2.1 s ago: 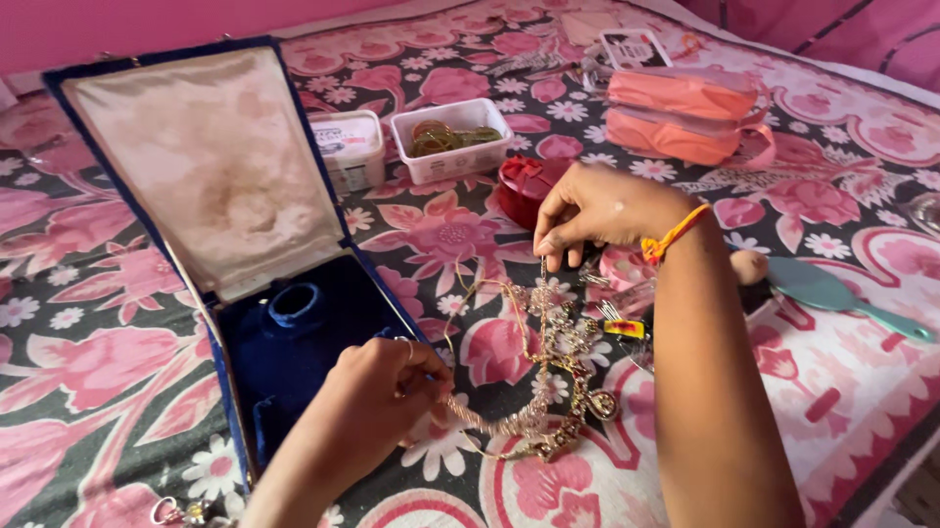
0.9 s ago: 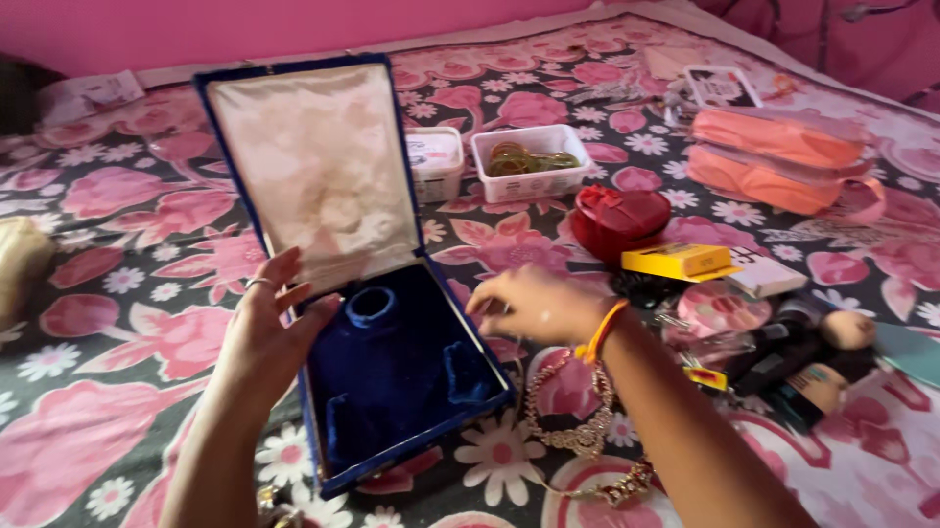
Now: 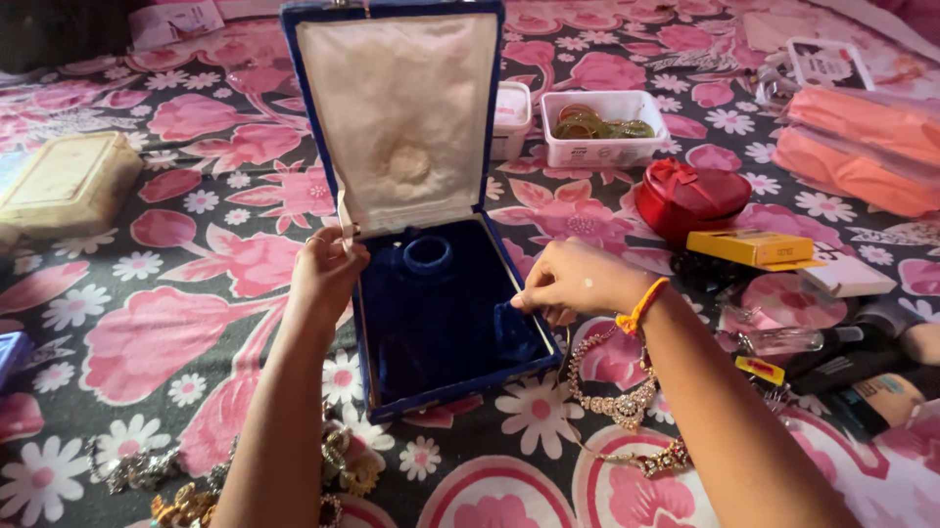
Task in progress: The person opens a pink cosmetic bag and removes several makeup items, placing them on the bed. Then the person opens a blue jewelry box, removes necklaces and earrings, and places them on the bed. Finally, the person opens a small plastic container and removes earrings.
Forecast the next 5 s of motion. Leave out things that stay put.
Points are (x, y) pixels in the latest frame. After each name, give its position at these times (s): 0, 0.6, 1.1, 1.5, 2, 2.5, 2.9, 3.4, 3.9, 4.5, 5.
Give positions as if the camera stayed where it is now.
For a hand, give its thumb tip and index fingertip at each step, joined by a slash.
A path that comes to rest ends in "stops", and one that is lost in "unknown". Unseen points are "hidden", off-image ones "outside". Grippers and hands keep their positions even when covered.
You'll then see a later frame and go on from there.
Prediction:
blue velvet jewelry box: (423, 235) (433, 270) (452, 292) (452, 309) (453, 298) (433, 230) (432, 235) (434, 236) (446, 230) (444, 229) (418, 179)
left hand: (367, 254)/(355, 230) (286, 209)/(347, 195) (327, 195)/(391, 230) (394, 233)/(342, 235) (402, 273)/(352, 282) (371, 205)/(377, 207) (386, 227)/(376, 215) (395, 252)/(375, 216) (396, 268)/(375, 215) (410, 260)/(370, 215) (421, 272)/(367, 204)
right hand: (518, 302)/(540, 312) (614, 157)/(530, 181) (552, 174)/(503, 209) (503, 240)/(506, 239) (499, 260)/(514, 244) (529, 195)/(514, 195) (518, 208)/(514, 203) (521, 224)/(513, 205) (514, 237)/(513, 202) (503, 243)/(515, 195) (507, 234)/(510, 180)

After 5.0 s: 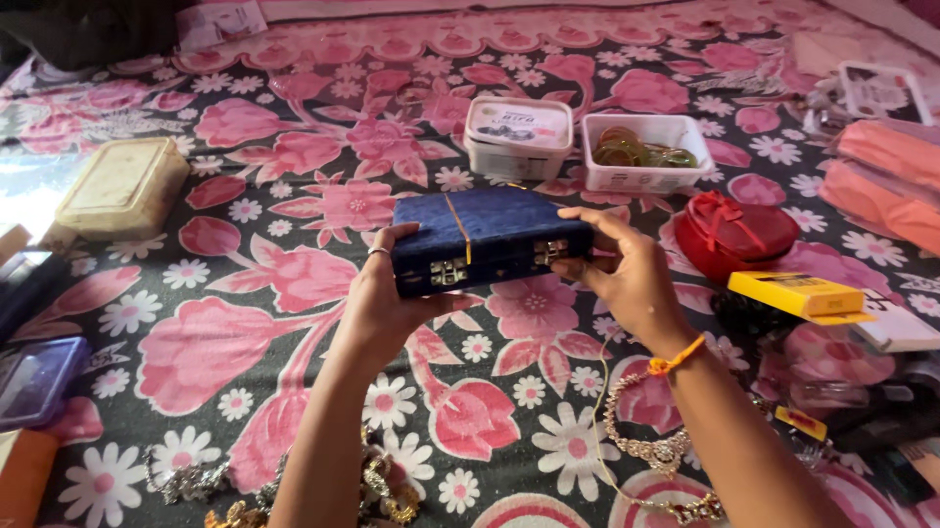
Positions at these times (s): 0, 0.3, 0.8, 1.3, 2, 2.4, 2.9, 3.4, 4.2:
blue velvet jewelry box: (489, 238) (479, 231) (470, 227) (415, 212) (383, 123) (392, 143) stops
cream translucent plastic container: (123, 186) (123, 186) (123, 186) (123, 186) (123, 186) (123, 186) (123, 186) (134, 163) (221, 230)
left hand: (467, 302)/(417, 230) (463, 293)/(419, 224) (452, 295)/(407, 230) (405, 282)/(371, 196) (318, 235)/(224, 171) (113, 212)/(34, 213) (27, 299)/outside (25, 309)/outside outside
right hand: (554, 269)/(561, 214) (551, 267)/(560, 215) (548, 279)/(558, 222) (506, 285)/(492, 208) (404, 184)/(410, 169) (131, 205)/(105, 156) (142, 216)/(79, 168) (116, 203)/(82, 174) (198, 281)/(179, 259)

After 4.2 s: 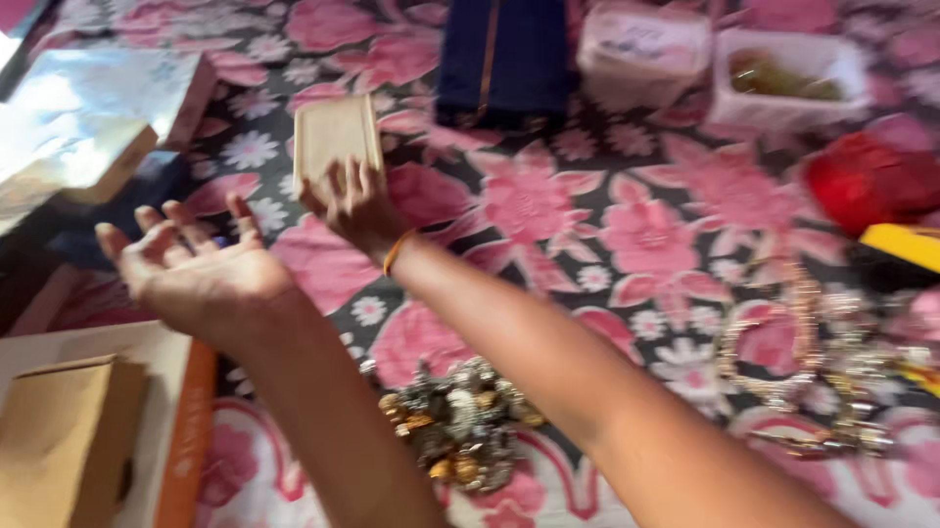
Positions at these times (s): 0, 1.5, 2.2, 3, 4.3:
cream translucent plastic container: (338, 147) (612, 296) (615, 362) stops
white card of earrings: hidden hidden (581, 303) (581, 303) (456, 272)
left hand: (111, 247)/(95, 228) (518, 295)/(506, 262) (467, 273)/(491, 262) (494, 289)/(502, 274) (415, 275)/(424, 258)
right hand: (320, 197)/(305, 174) (723, 262)/(695, 238) (752, 295)/(671, 311) (610, 360)/(614, 338) (630, 369)/(603, 318)

